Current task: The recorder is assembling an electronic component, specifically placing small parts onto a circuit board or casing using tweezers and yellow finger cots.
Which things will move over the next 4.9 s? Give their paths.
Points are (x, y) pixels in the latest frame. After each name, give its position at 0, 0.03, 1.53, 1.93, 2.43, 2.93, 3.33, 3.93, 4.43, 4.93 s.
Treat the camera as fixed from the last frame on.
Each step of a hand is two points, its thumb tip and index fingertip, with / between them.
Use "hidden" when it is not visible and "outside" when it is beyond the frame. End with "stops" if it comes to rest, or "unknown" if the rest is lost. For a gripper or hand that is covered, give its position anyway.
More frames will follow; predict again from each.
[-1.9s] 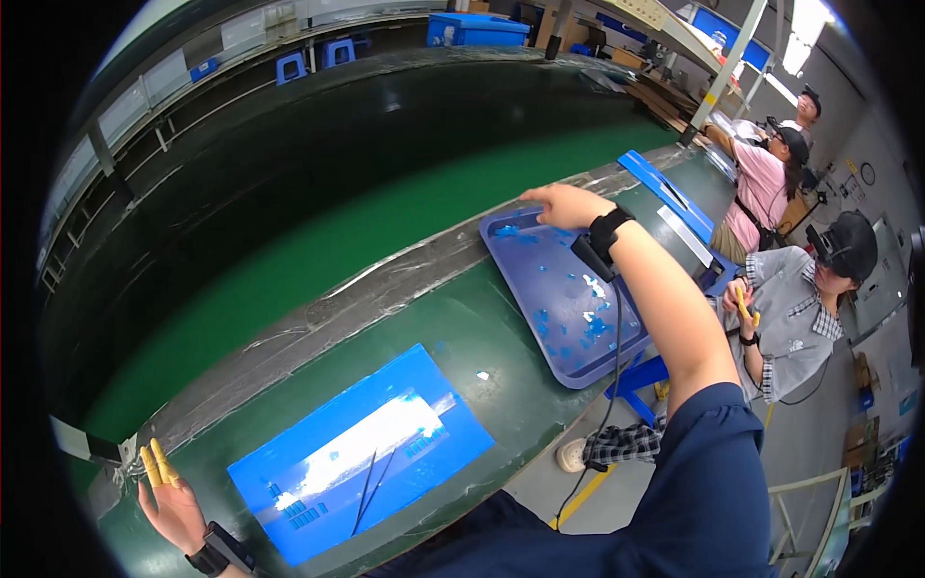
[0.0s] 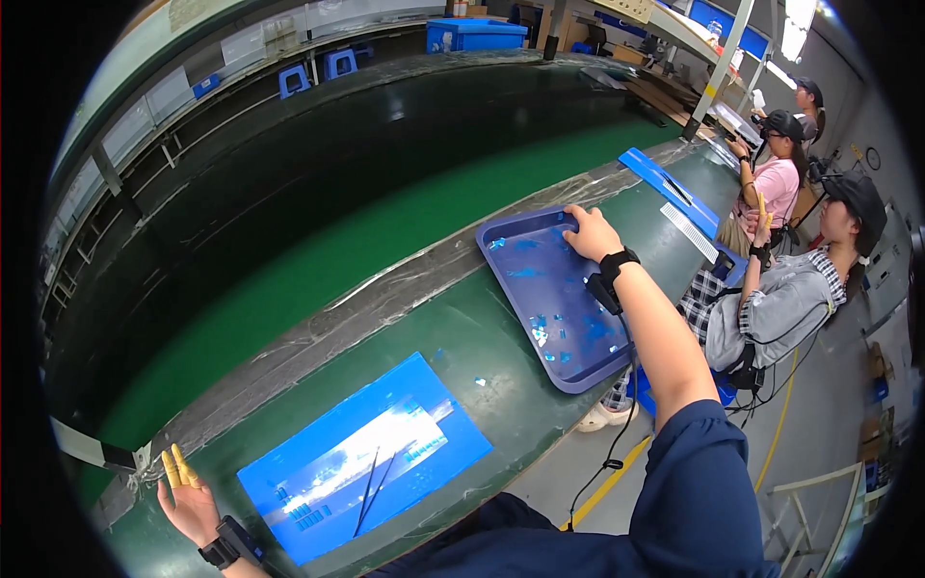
left hand: (162, 479)/(163, 449) (162, 479)/(164, 449) (163, 478)/(164, 448) (161, 477)/(164, 446) (162, 480)/(163, 447) (162, 481)/(163, 448) (161, 479)/(163, 443) (169, 461)/(174, 429) stops
right hand: (567, 236)/(569, 210) (567, 236)/(569, 210) (517, 245)/(503, 239) (497, 312)/(492, 302) (493, 381)/(484, 371) (486, 380)/(487, 378) (486, 372)/(492, 368) (487, 369)/(484, 362) stops

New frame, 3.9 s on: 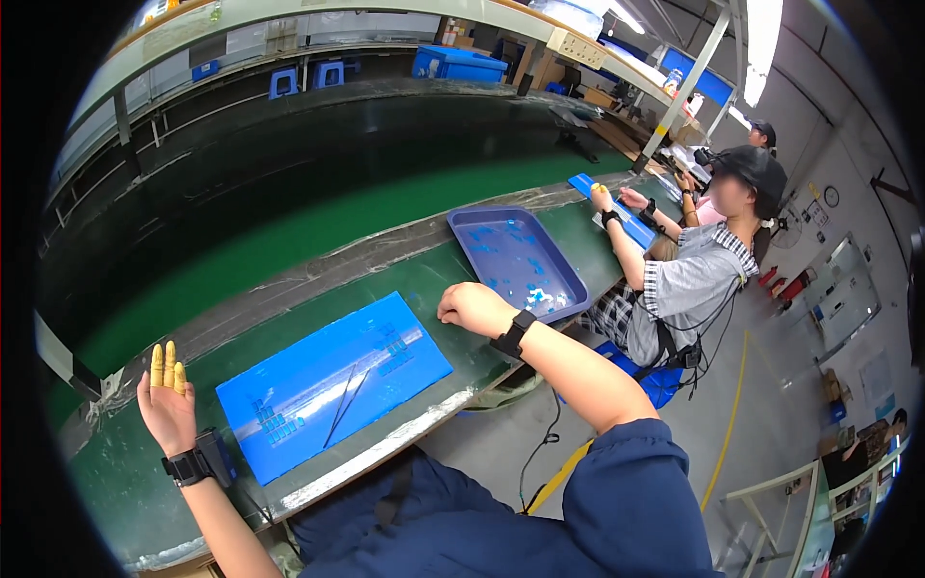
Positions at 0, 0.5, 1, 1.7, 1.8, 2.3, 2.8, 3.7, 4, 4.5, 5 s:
right hand: (448, 319)/(445, 315) (448, 320)/(446, 317) (449, 320)/(446, 317) (447, 318)/(445, 315) (447, 319)/(446, 315) (453, 314)/(450, 311) (458, 315)/(457, 314) (445, 287)/(447, 273) (424, 296)/(428, 288) (428, 289)/(431, 288) (512, 247)/(512, 245)

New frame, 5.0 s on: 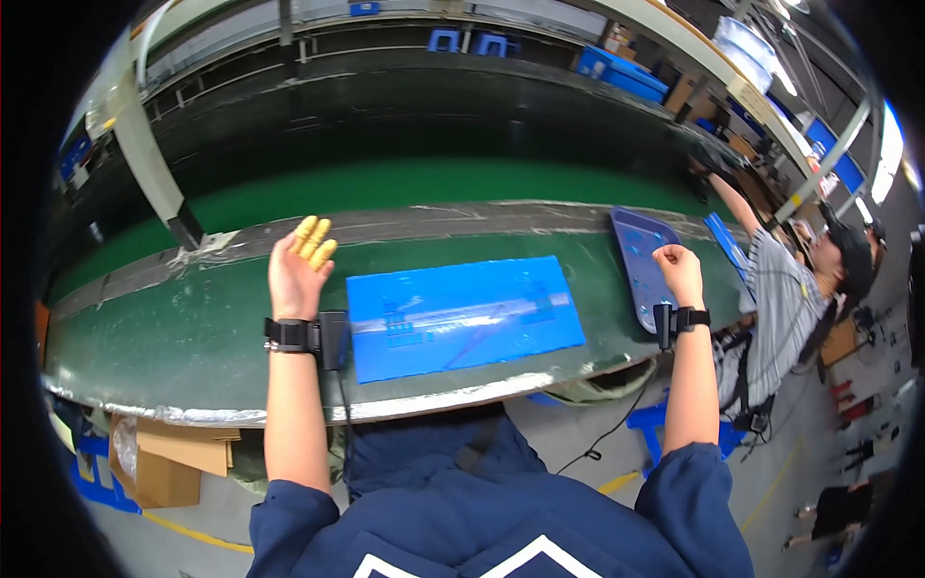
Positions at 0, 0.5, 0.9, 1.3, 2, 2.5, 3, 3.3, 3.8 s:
small blue film scrap: hidden hidden hidden (511, 473) (511, 473) (611, 395) (684, 319) (678, 298) hidden
left hand: (291, 233)/(315, 218) (293, 234)/(318, 219) (292, 235)/(318, 220) (265, 232)/(288, 215) (272, 223)/(293, 208) (276, 221)/(298, 208) (299, 232)/(320, 222) (309, 237)/(330, 230) (301, 237)/(331, 230)
right hand: (658, 257)/(658, 255) (665, 292)/(669, 304) (649, 325)/(654, 319) (766, 390)/(765, 388) (523, 481)/(518, 470) (514, 488)/(515, 482) (684, 326)/(686, 322) (679, 302)/(679, 299) (675, 301)/(683, 310)

